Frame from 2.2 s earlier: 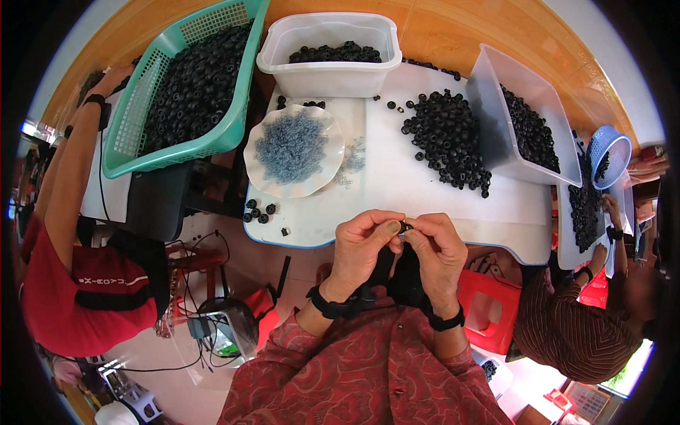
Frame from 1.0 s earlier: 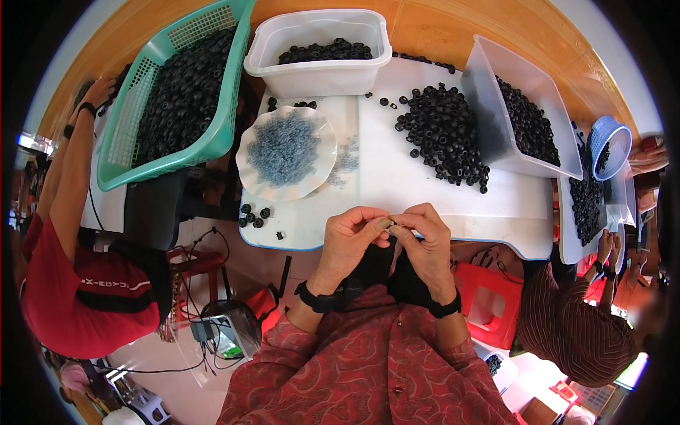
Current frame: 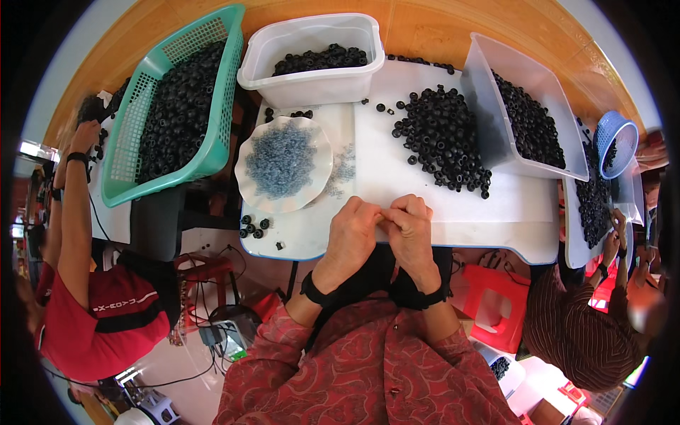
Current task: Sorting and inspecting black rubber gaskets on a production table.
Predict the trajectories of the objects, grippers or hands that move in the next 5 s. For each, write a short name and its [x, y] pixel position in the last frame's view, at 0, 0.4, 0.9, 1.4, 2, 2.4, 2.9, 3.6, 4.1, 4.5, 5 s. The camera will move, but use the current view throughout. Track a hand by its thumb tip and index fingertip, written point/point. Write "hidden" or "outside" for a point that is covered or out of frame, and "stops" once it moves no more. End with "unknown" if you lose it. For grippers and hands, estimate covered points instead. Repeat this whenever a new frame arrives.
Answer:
black rubber gasket: hidden hidden hidden hidden [379, 214] [383, 219] [386, 228] [375, 157] hidden hidden hidden
black rubber gasket: [412, 160] [412, 160] [412, 160] [412, 160] [412, 160] [412, 160] [412, 160] [412, 160] [412, 160] [407, 159] [398, 166]
left hand: [376, 215]/[379, 210] [380, 219]/[381, 215] [389, 230]/[385, 216] [386, 233]/[385, 220] [375, 214]/[376, 208] [374, 216]/[383, 209] [378, 229]/[388, 219] [367, 150]/[373, 154] [383, 93]/[383, 95] [413, 164]/[406, 156] [408, 174]/[404, 168]
right hand: [383, 219]/[382, 215] [394, 221]/[389, 209] [362, 230]/[359, 206] [366, 227]/[355, 215] [398, 219]/[401, 202] [390, 226]/[392, 217] [394, 236]/[396, 228] [413, 211]/[415, 209] stops

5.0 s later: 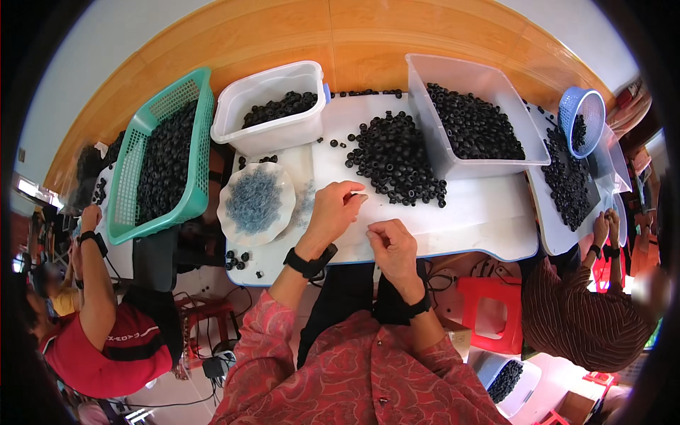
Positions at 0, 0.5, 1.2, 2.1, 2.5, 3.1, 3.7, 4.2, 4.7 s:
black rubber gasket: [354, 192] hidden hidden hidden hidden [317, 256] [325, 255] [337, 256] [345, 251]
small translucent blue ring: hidden hidden hidden [292, 253] [291, 254] [320, 255] hidden hidden hidden
left hand: [365, 198]/[362, 193] [344, 237]/[350, 231] [317, 253]/[322, 245] [327, 284]/[332, 283] [326, 285]/[332, 284] [306, 256]/[315, 246] [318, 254]/[327, 245] [328, 257]/[337, 249] [336, 247]/[347, 242]
right hand: [372, 233]/[374, 229] [374, 226]/[375, 221] [323, 216]/[320, 206] [303, 252]/[299, 247] [298, 253]/[298, 252] [331, 256]/[331, 255] [338, 256]/[339, 255] [340, 258]/[347, 257] [391, 215]/[391, 209]

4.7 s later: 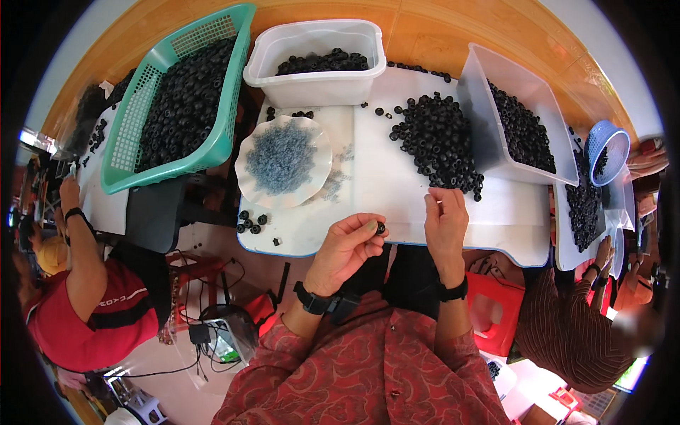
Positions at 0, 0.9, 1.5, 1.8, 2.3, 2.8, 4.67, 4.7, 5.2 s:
black rubber gasket: [379, 228] [378, 227] [380, 222] [388, 218] [392, 221] [388, 217] [382, 216] [381, 215] hidden
small black insert: hidden hidden [412, 205] [404, 214] [400, 215] [398, 215] [384, 215] [384, 214] hidden
left hand: [371, 223]/[382, 219] [370, 222]/[381, 219] [373, 219]/[384, 214] [379, 214]/[390, 208] [381, 215]/[393, 210] [376, 212]/[389, 206] [374, 215]/[380, 208] [374, 214]/[379, 208] [376, 203]/[380, 199]
right hand: [429, 199]/[430, 193] [432, 190]/[434, 189] [417, 208]/[415, 200] [409, 216]/[407, 209] [405, 217]/[401, 205] [404, 217]/[400, 210] [388, 221]/[391, 214] [387, 220]/[391, 213] [386, 210]/[386, 206]

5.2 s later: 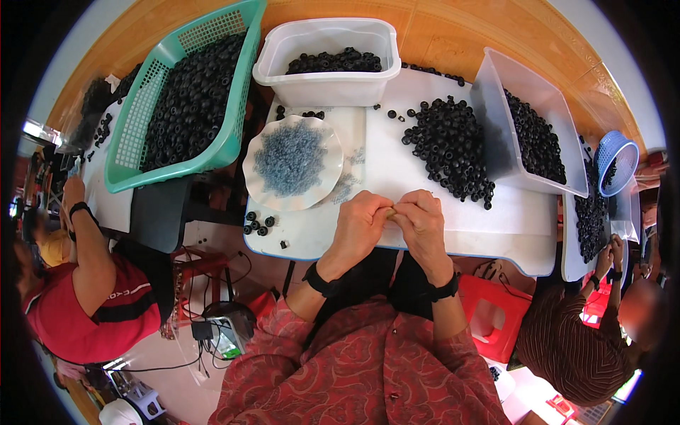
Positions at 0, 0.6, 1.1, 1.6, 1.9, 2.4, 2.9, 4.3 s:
black rubber gasket: hidden hidden hidden hidden hidden [392, 211] [398, 225] hidden
left hand: [386, 208]/[390, 203] [390, 210]/[393, 205] [395, 221]/[397, 210] [399, 227]/[399, 209] [399, 227]/[400, 213] [386, 211]/[391, 201] [392, 230]/[401, 213] [337, 205]/[339, 196]
right hand: [396, 215]/[396, 211] [401, 213]/[401, 211] [405, 209]/[404, 194] [378, 219]/[370, 199] [380, 217]/[370, 195] [403, 221]/[404, 209] [406, 231]/[405, 225] [413, 216]/[416, 215]

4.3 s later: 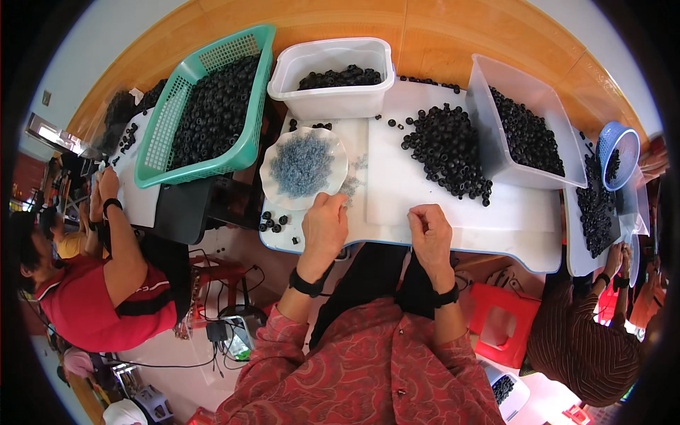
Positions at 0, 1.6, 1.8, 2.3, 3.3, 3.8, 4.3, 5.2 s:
black rubber gasket: hidden hidden hidden [454, 197] [434, 199] [409, 217] [403, 220] [396, 223]
left hand: [344, 207]/[345, 199] [361, 219]/[360, 213] [375, 226]/[377, 223] [389, 227]/[391, 223] [393, 223]/[397, 220] [396, 215]/[400, 213] [395, 218]/[398, 216] [390, 223]/[391, 220]
right hand: [413, 215]/[416, 214] [452, 209]/[454, 202] [455, 201]/[458, 189] [449, 200]/[454, 191] [435, 206]/[442, 193] [414, 223]/[420, 204] [405, 227]/[413, 205] [398, 231]/[405, 215]

